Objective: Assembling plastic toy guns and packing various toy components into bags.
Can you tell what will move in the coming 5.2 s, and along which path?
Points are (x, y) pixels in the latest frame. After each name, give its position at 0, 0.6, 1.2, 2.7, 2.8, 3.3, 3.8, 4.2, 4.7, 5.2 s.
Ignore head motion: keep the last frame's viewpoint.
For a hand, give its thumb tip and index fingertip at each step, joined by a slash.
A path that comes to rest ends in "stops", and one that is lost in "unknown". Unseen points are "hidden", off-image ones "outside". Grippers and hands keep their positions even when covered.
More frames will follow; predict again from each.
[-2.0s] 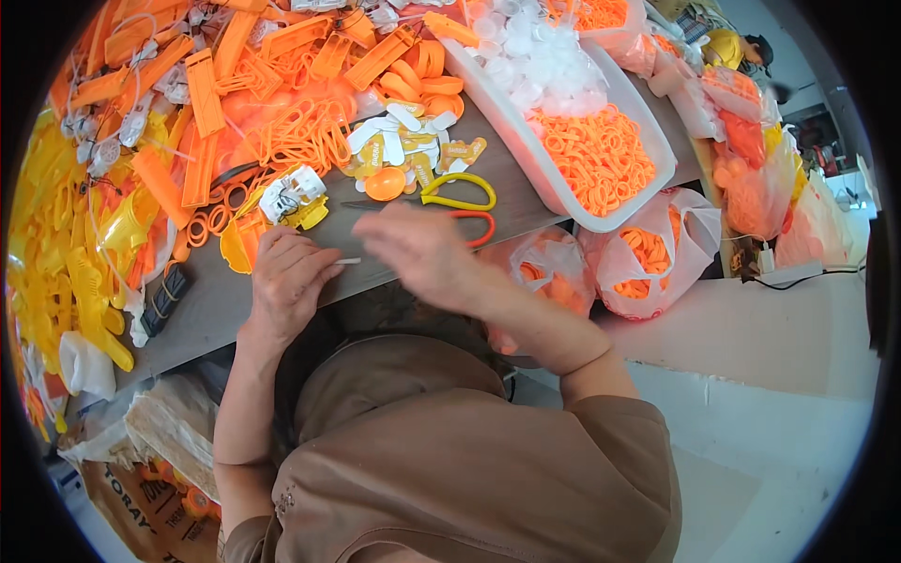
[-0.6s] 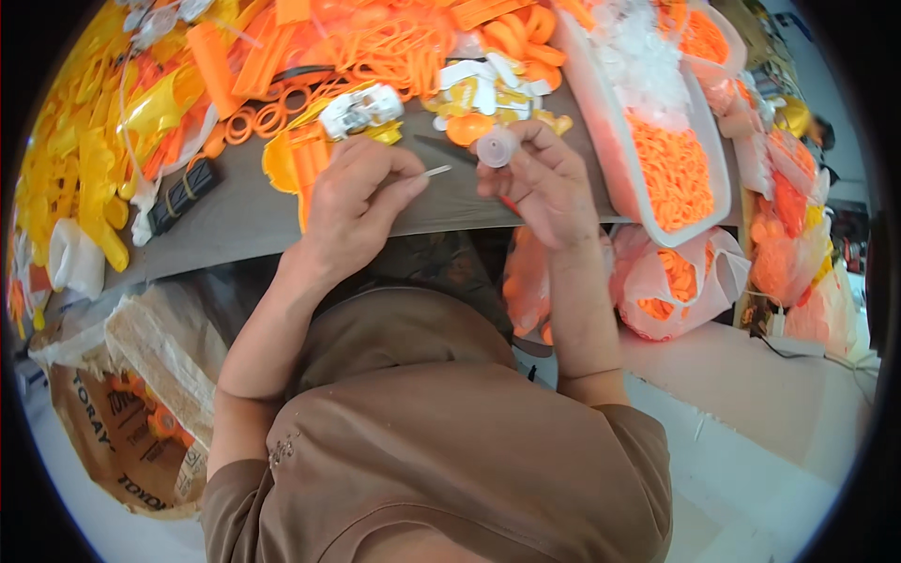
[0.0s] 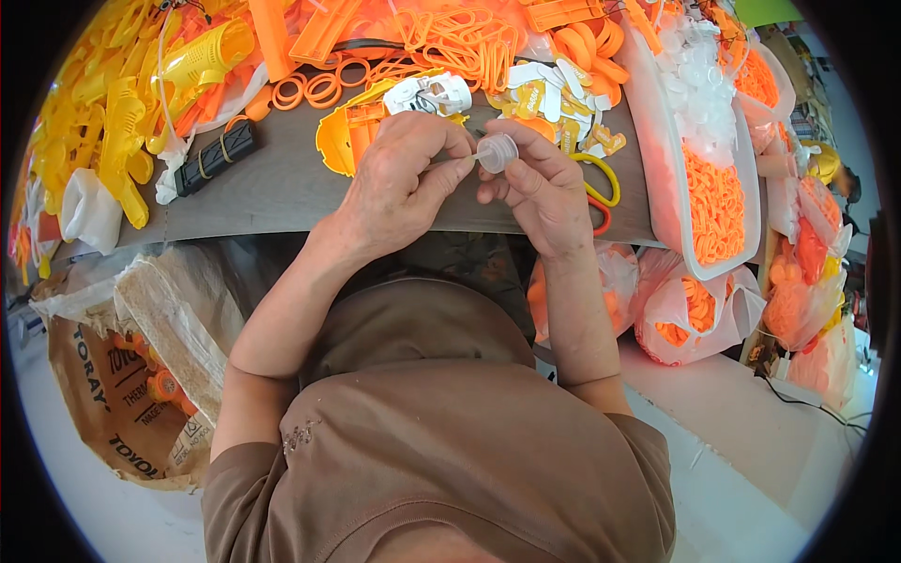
translucent round plastic cap: (496, 152) (488, 157) (472, 159) (446, 128) (440, 131) stops
thin clear plastic tube: (472, 156) (469, 155) hidden (464, 164) (456, 169) (454, 157) (445, 164) (443, 170) (440, 147) (448, 147)
yellow toy gun half with orange and white mechanism: (383, 120) (383, 120) (383, 120) (383, 120) (383, 120) (383, 120) (391, 144) stops
left hand: (461, 169)/(459, 159) (456, 159)/(460, 154) (446, 162)/(455, 148) (432, 151)/(445, 112) (428, 149)/(445, 113) (419, 143)/(434, 114) (417, 143)/(438, 118) (416, 137)/(437, 114) (429, 133)/(444, 114) (428, 129)/(440, 107)
right hand: (516, 163)/(492, 123) (485, 182)/(491, 128) (463, 182)/(478, 133) (451, 129)/(447, 132) (452, 130)/(454, 134) (462, 138)/(455, 122) (464, 159)/(446, 136) (460, 165)/(444, 133) (456, 170)/(447, 128) (456, 169)/(447, 125)

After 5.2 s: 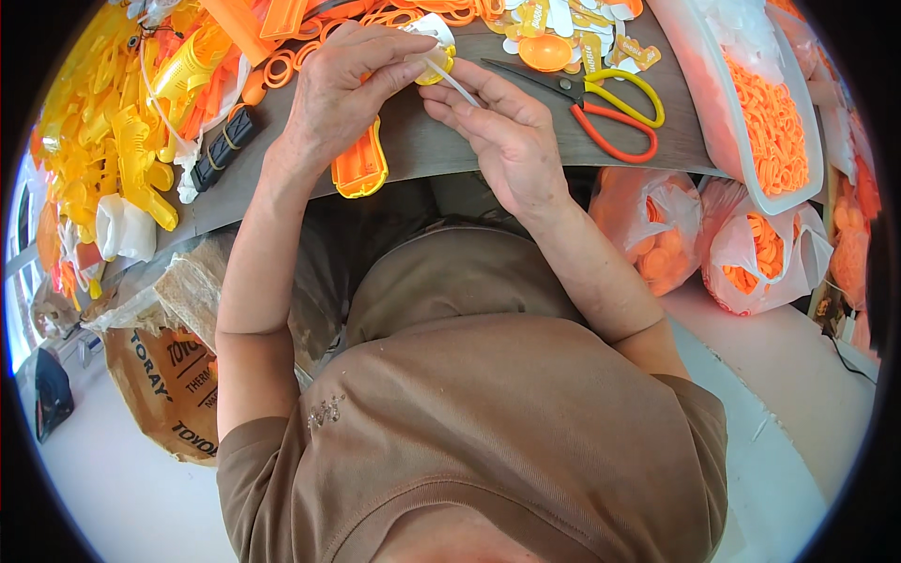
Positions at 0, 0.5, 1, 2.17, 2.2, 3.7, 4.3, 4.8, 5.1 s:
translucent round plastic cap: (425, 61) (427, 61) (436, 73) (448, 58) stops
thin clear plastic tube: (453, 83) (453, 83) hidden (479, 88) stops
yellow toy gun half with orange and white mechanism: (377, 87) (380, 87) (387, 85) (387, 85) (387, 85) (387, 85) (387, 85) (392, 85) (396, 81)
left hand: (419, 67)/(428, 43) (422, 74)/(440, 40) (356, 78)/(353, 39) (374, 116)/(341, 66) (375, 116)/(341, 65) (377, 111)/(344, 74) (389, 121)/(373, 70) (384, 118)/(404, 85) (391, 121)/(405, 89)
right hand: (460, 103)/(443, 60) (466, 103)/(446, 60) (434, 81)/(461, 53) (738, 95)/(741, 82) (738, 95)/(742, 82) (441, 114)/(437, 93) (436, 111)/(443, 98) stops

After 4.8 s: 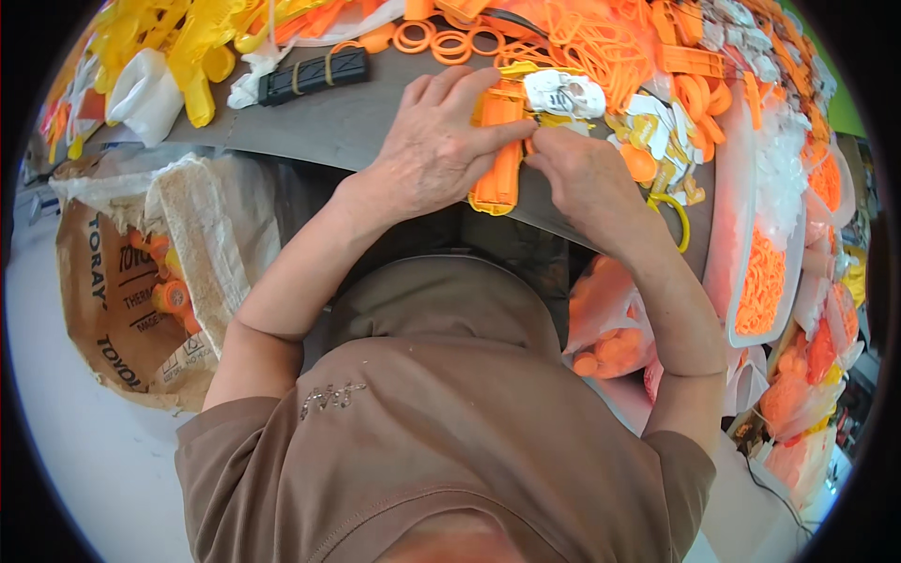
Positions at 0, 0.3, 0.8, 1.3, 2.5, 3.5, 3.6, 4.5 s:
black battery pack with rubber bands: (313, 76) (313, 76) (318, 72) (428, 10) (463, 33) (428, 35) (426, 36) (383, 108)
left hand: (491, 144)/(526, 128) (494, 149)/(524, 131) (310, 95)/(299, 57) (433, 15)/(431, 12) (478, 68)/(433, 4) (437, 69)/(397, 17) (433, 69)/(395, 20) (380, 119)/(361, 99)
right hand: (535, 161)/(548, 156) (534, 164)/(543, 160) (489, 211)/(510, 155) (470, 218)/(479, 168) (458, 229)/(470, 172) (479, 230)/(469, 178) (478, 228)/(471, 177) (473, 219)/(481, 172)

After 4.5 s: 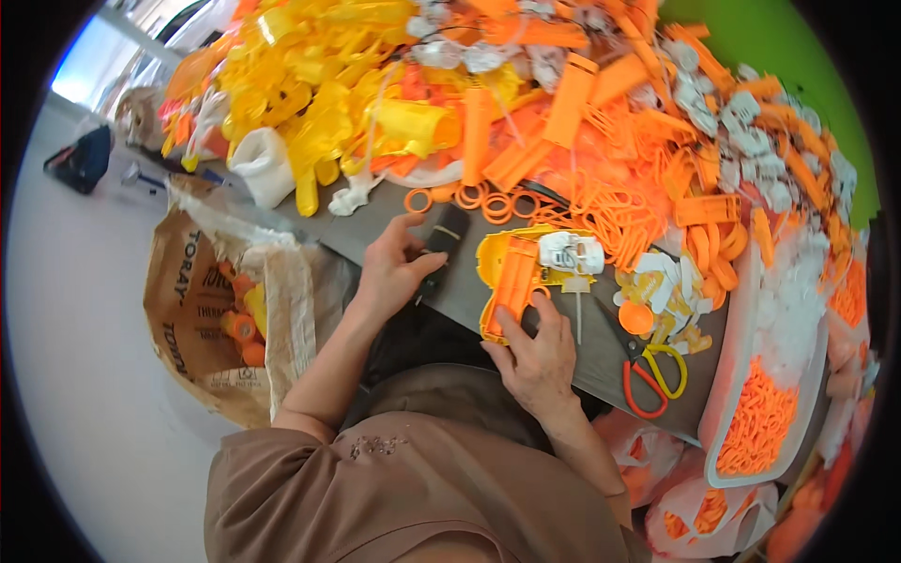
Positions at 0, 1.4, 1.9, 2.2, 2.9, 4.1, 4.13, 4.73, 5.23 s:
yellow vented toy gun cover shell: (411, 125) (411, 125) (421, 134) (421, 128) (376, 87) (534, 220) (536, 226) (556, 256) (558, 257)
left hand: (438, 255)/(428, 235) (321, 107)/(306, 96) (403, 138)/(428, 103) (402, 127)/(440, 99) (335, 77)/(335, 33) (525, 235)/(525, 168) (527, 243)/(532, 178) (536, 274)/(567, 221) (538, 276)/(565, 222)
right hand: (493, 347)/(502, 312) (500, 339)/(518, 302) (500, 337)/(518, 303) (499, 337)/(517, 302) (495, 336)/(515, 302) (584, 309)/(611, 276) (585, 310)/(612, 275) (581, 312)/(609, 274) (577, 313)/(606, 274)

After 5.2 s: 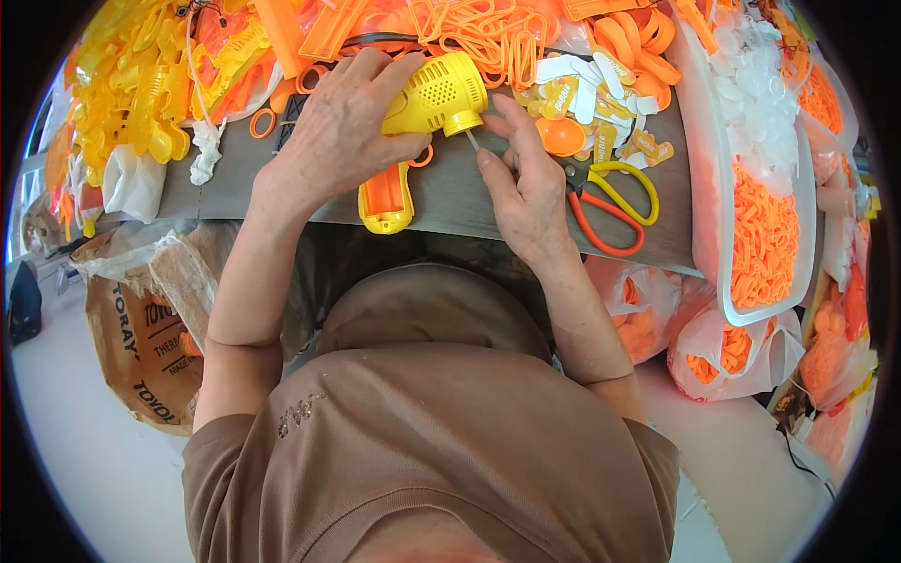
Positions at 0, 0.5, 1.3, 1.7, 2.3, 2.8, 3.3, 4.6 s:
thin clear plastic tube: (473, 142) (470, 158) (466, 183) (474, 220) (485, 275) (493, 278) (501, 282) hidden
yellow toy gun half with orange and white mechanism: (389, 176) (390, 182) (390, 165) (434, 176) (404, 208) (410, 218) (407, 237) (453, 183)
yellow vented toy gun cover shell: (422, 100) (425, 103) (418, 115) (387, 198) (368, 266) (372, 281) (379, 284) (449, 237)
left hand: (414, 134)/(417, 59) (416, 138)/(413, 65) (401, 135)/(374, 59) (396, 256)/(410, 148) (380, 304)/(385, 183) (394, 306)/(390, 196) (394, 298)/(395, 198) (427, 256)/(429, 123)
right hand: (485, 158)/(502, 100) (463, 136)/(488, 87) (457, 137)/(494, 89) (460, 241)/(506, 124) (466, 291)/(462, 150) (476, 251)/(466, 158) (472, 343)/(481, 147) (471, 283)/(525, 163)

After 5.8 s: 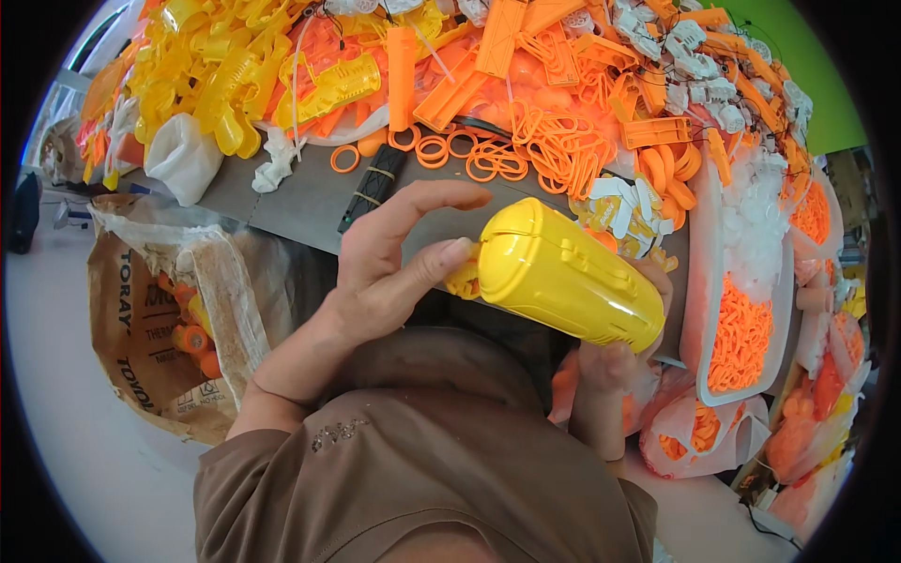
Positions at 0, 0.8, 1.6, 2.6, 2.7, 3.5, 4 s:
yellow toy gun half with orange and white mechanism: (574, 251) (590, 268) (567, 277) (506, 326) (499, 326) (485, 305) (510, 376)
yellow vented toy gun cover shell: (556, 293) (567, 303) (556, 330) (521, 290) (514, 288) (502, 275) (516, 341)
left hand: (460, 250)/(473, 202) (515, 311)/(503, 240) (510, 396)/(503, 247) (480, 309)/(500, 220) (466, 288)/(491, 218) (485, 297)/(475, 221) (471, 354)/(513, 290)
right hand: (605, 353)/(645, 266) (607, 356)/(660, 278) (602, 379)/(648, 291) (522, 377)/(616, 305) (512, 379)/(605, 305) (496, 328)/(564, 265) (495, 406)/(549, 312)

